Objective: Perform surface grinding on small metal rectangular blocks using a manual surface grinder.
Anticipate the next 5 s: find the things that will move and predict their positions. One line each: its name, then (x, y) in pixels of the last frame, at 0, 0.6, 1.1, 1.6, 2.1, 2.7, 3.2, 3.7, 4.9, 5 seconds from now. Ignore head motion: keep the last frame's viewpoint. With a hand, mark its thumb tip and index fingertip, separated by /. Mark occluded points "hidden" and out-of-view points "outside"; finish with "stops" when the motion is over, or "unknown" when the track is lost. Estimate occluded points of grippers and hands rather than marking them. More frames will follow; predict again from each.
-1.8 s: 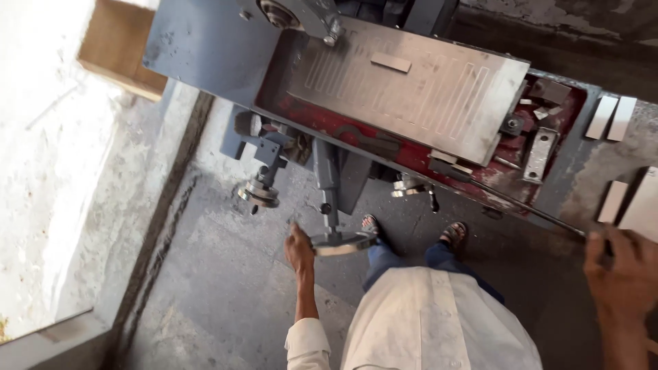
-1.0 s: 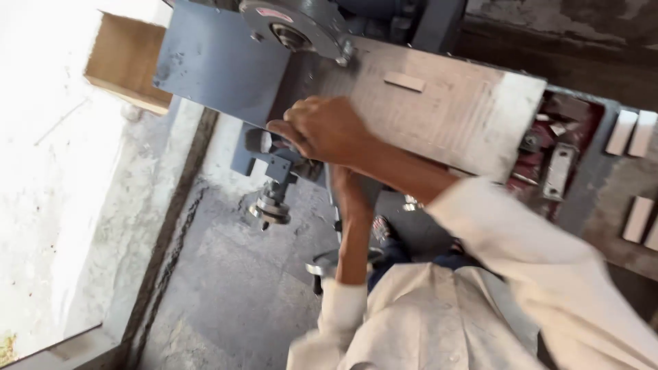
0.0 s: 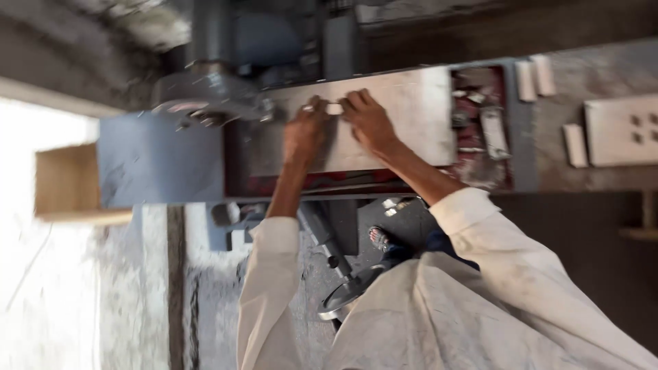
small rectangular metal block: (334, 108) (567, 75) (542, 73) hidden hidden (570, 71) stops
small rectangular metal block: (576, 145) (576, 145) (576, 145) (576, 145) (576, 145) (576, 145) (576, 145) (599, 140) (351, 158) (347, 137)
dark olive rag: hidden hidden hidden (343, 184) (401, 105) (294, 215) hidden hidden (267, 224) (267, 224)
left hand: (323, 115)/(330, 102) (422, 154)/(423, 136) (278, 207)/(278, 209) (339, 197)/(342, 187) (343, 201)/(346, 191) (291, 216)/(285, 202) (293, 196)/(292, 205) (322, 201)/(318, 195) (224, 186)/(246, 175) (219, 205)/(245, 194)
right hand: (355, 114)/(345, 101) (565, 94)/(575, 94) (536, 101)/(536, 90) (354, 193)/(344, 167) (363, 115)/(358, 99) (330, 241)/(316, 223) (601, 159)/(610, 150) (585, 151)/(609, 147) (356, 169)/(352, 157) (352, 149)/(350, 137)

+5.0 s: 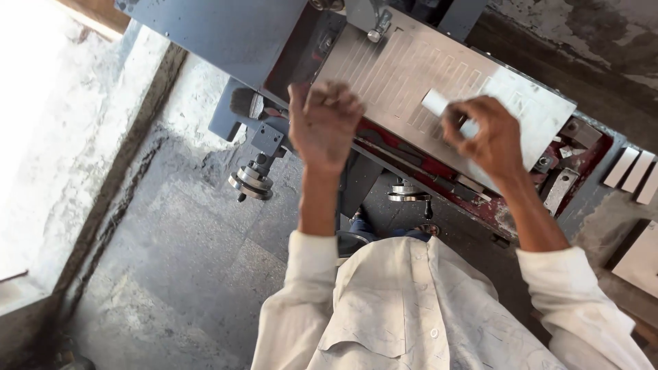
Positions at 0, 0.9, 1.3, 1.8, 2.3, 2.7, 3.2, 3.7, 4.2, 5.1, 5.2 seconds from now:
small rectangular metal block: (448, 112) (441, 71) (444, 73) (467, 82) (467, 82) (467, 82) (467, 82) (467, 82) hidden hidden hidden
long metal chuck lever with black grip: (406, 162) (406, 162) (406, 162) (429, 170) (505, 224) (520, 225) stops
large chrome handwheel: (347, 244) (341, 243) (342, 244) (352, 244) (337, 225) (345, 229) (382, 254) (396, 276) (410, 280) (417, 272) (417, 274)
small chrome handwheel with dial: (251, 184) (251, 184) (251, 184) (251, 184) (261, 162) (271, 163) (290, 183) (301, 200) (312, 207) (320, 205) (320, 205)
sliding grinder table with magnetic chuck: (437, 92) (437, 92) (437, 92) (472, 105) (450, 103) (458, 115) (488, 111) (495, 116) (471, 94) (442, 63) (455, 71)
left hand: (294, 91)/(331, 99) (325, 216)/(325, 231) (329, 216)/(328, 231) (373, 238)/(363, 244) (263, 169)/(238, 153) (291, 185)/(250, 163) (310, 198)/(287, 184) (324, 212)/(312, 222) (332, 221)/(324, 227) (342, 227)/(337, 232) (338, 227)/(334, 230)
right hand: (441, 126)/(448, 113) (443, 83)/(446, 67) (439, 88)/(449, 67) (332, 137)/(347, 108) (513, 243)/(525, 238) (302, 246)/(311, 235) (382, 257)/(387, 259) (387, 267)/(392, 270) (382, 273)/(391, 278) (380, 280)/(383, 293) (436, 292)/(440, 295)

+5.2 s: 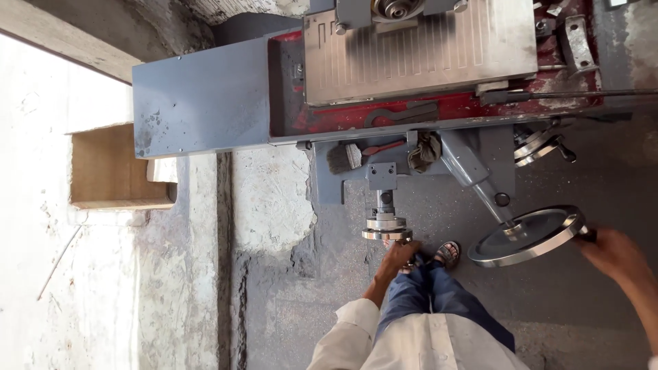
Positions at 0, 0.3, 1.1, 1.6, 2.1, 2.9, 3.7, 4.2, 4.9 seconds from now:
large chrome handwheel: (526, 235) (522, 232) (532, 237) (528, 240) (535, 239) (518, 230) (510, 231) (517, 230) (514, 238)
sliding grinder table with magnetic chuck: (419, 46) (442, 34) (400, 47) (435, 39) (442, 41) (408, 35) (405, 37) (394, 36) (434, 41)
left hand: (416, 238)/(416, 245) (414, 239)/(413, 245) (375, 224)/(395, 229) (367, 232)/(378, 225) (384, 238)/(364, 230) (372, 225)/(397, 232) (392, 229)/(391, 232) (409, 229)/(388, 225) (397, 244)/(380, 241)
right hand: (562, 239)/(569, 241) (472, 256)/(481, 256) (476, 264)/(482, 270) (544, 235)/(552, 236) (549, 238)/(557, 235) (541, 241)/(547, 248) (546, 230)/(545, 230) (463, 272)/(469, 275) (475, 258)/(484, 253)

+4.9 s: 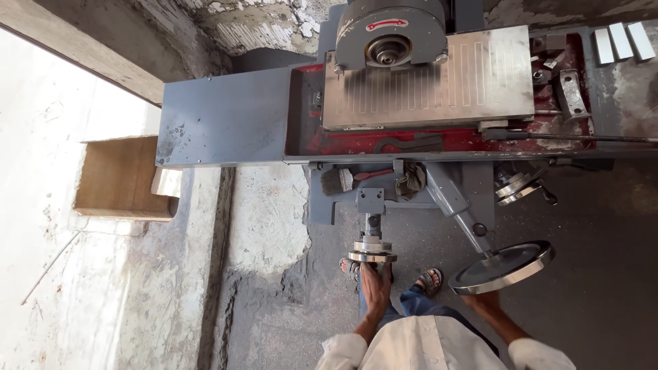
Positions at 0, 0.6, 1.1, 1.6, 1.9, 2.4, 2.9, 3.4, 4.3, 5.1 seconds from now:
large chrome handwheel: (502, 267) (509, 263) (506, 265) (506, 263) (506, 259) (504, 259) (498, 257) (505, 250) (506, 252) (509, 257)
sliding grinder table with magnetic chuck: (429, 81) (393, 81) (425, 78) (423, 77) (402, 77) (403, 78) (431, 72) (402, 67) (432, 64) (395, 69)
left hand: (388, 265)/(372, 261) (356, 246)/(364, 252) (358, 241)/(377, 252) (351, 253)/(357, 251) (359, 248)/(369, 242) (344, 242)/(338, 252) (368, 245)/(370, 263) (367, 241)/(387, 241) (388, 254)/(381, 243) (394, 253)/(389, 247)
right hand: (465, 285)/(474, 281) (450, 297)/(454, 304) (504, 268)/(511, 277) (493, 273)/(501, 270) (495, 284)/(500, 291) (507, 280)/(521, 296) (456, 291)/(464, 298) (497, 272)/(502, 283) (462, 277)/(470, 275) (452, 283)/(457, 293)

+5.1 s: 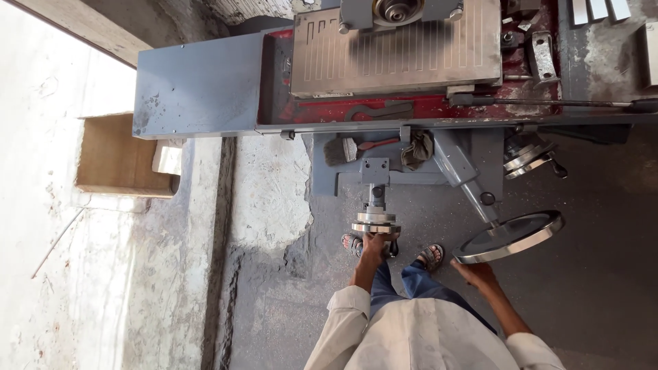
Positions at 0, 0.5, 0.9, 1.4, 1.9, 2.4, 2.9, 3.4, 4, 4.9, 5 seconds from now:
sliding grinder table with magnetic chuck: (396, 45) (412, 45) (434, 43) (393, 45) (400, 45) (442, 39) (402, 43) (400, 44) (432, 46) (401, 54) (405, 53)
left hand: (395, 234)/(389, 228) (384, 230)/(380, 223) (363, 232)/(344, 225) (348, 215)/(360, 222) (346, 215)/(359, 232) (371, 222)/(373, 241) (365, 223)/(386, 227) (396, 232)/(386, 227) (396, 240)/(384, 232) (355, 238)/(348, 232) (348, 234)/(350, 232)
right hand: (452, 263)/(457, 273) (537, 235)/(543, 243) (453, 262)/(460, 262) (470, 262)/(475, 269) (494, 255)/(500, 260) (455, 262)/(463, 271) (500, 256)/(500, 259) (480, 265)/(485, 267) (456, 264)/(463, 268) (468, 278)/(466, 279) (515, 262)/(517, 269)

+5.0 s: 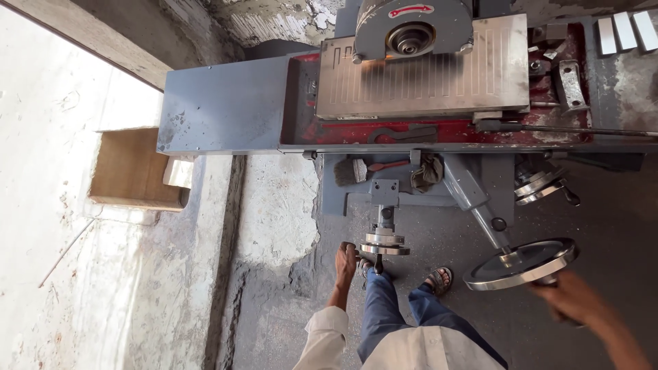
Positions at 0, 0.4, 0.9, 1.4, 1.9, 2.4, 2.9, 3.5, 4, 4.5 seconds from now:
sliding grinder table with magnetic chuck: (423, 70) (453, 71) (433, 72) (417, 71) (447, 67) (424, 71) (415, 70) (450, 69) (422, 69) (421, 65)
left hand: (357, 245)/(359, 243) (367, 238)/(372, 246) (359, 240)/(387, 256) (385, 248)/(390, 256) (385, 257)/(392, 251) (405, 259)/(406, 251) (388, 253)/(378, 246) (363, 243)/(371, 246) (368, 243)/(386, 253) (401, 254)/(404, 254)
right hand: (528, 283)/(530, 290) (473, 286)/(481, 296) (555, 271)/(566, 278) (471, 297)/(472, 300) (471, 280)/(478, 284) (550, 269)/(553, 276) (458, 299)/(464, 305) (466, 288)/(474, 299) (529, 278)/(537, 290) (481, 294)/(484, 297)

